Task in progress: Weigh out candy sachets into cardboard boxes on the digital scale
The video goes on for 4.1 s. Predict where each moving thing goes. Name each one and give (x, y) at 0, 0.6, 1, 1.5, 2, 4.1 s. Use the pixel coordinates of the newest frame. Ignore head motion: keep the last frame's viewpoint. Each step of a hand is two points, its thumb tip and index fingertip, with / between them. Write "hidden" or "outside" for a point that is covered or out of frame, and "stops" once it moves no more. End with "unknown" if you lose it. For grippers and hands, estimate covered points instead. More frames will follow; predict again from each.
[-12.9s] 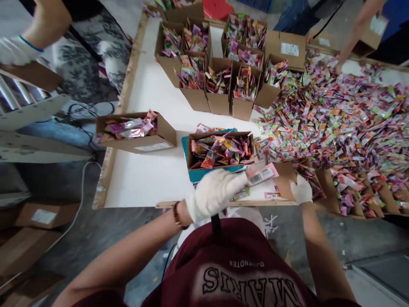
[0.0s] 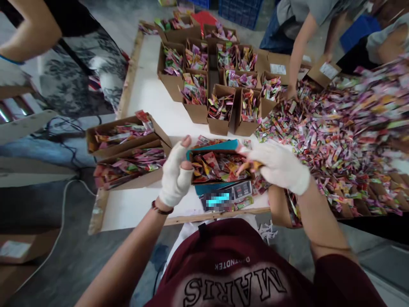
left hand: (189, 165)/(189, 142) (164, 186)/(170, 174) (174, 194)/(178, 185) (187, 183)/(192, 174) (174, 192)/(177, 183) (243, 152)/(236, 151)

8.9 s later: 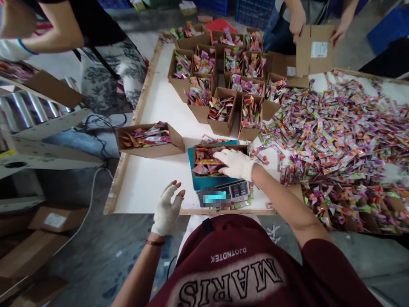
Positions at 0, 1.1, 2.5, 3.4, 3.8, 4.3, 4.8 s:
cardboard box of candy sachets: (220, 160) (223, 163) (140, 160) stops
cardboard box of candy sachets: (310, 207) (297, 186) (217, 162) (217, 162) (217, 162) (217, 162) (196, 170)
small bunch of pink candy sachets: hidden hidden hidden (235, 157) (250, 157) (282, 157) hidden
left hand: (182, 192)/(182, 187) (227, 180)/(228, 176) (153, 168)/(151, 165) (215, 173)/(219, 174) (231, 155)/(229, 158) (221, 160)/(221, 155) (198, 189)/(207, 188)
right hand: (221, 168)/(213, 158) (298, 189)/(302, 180) (253, 192)/(254, 189) (240, 162)/(235, 154) (241, 161)/(235, 152) (268, 161)/(275, 150) (235, 119)/(240, 117)

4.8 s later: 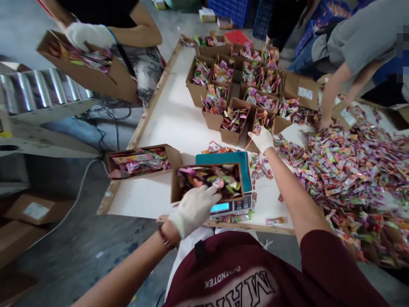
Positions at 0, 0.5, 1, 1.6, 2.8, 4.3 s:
cardboard box of candy sachets: (208, 182) (135, 193) (142, 158) stops
cardboard box of candy sachets: (261, 128) (265, 128) (227, 171) (227, 164) stops
left hand: (209, 203)/(218, 202) (141, 206)/(151, 204) (154, 167)/(154, 168) (199, 172)/(199, 167) (187, 185)/(187, 185) (212, 168)/(213, 167)
right hand: (250, 133)/(254, 132) (264, 139)/(264, 137) (244, 185)/(237, 185) (260, 172)/(262, 167) (261, 222)/(256, 221) unknown

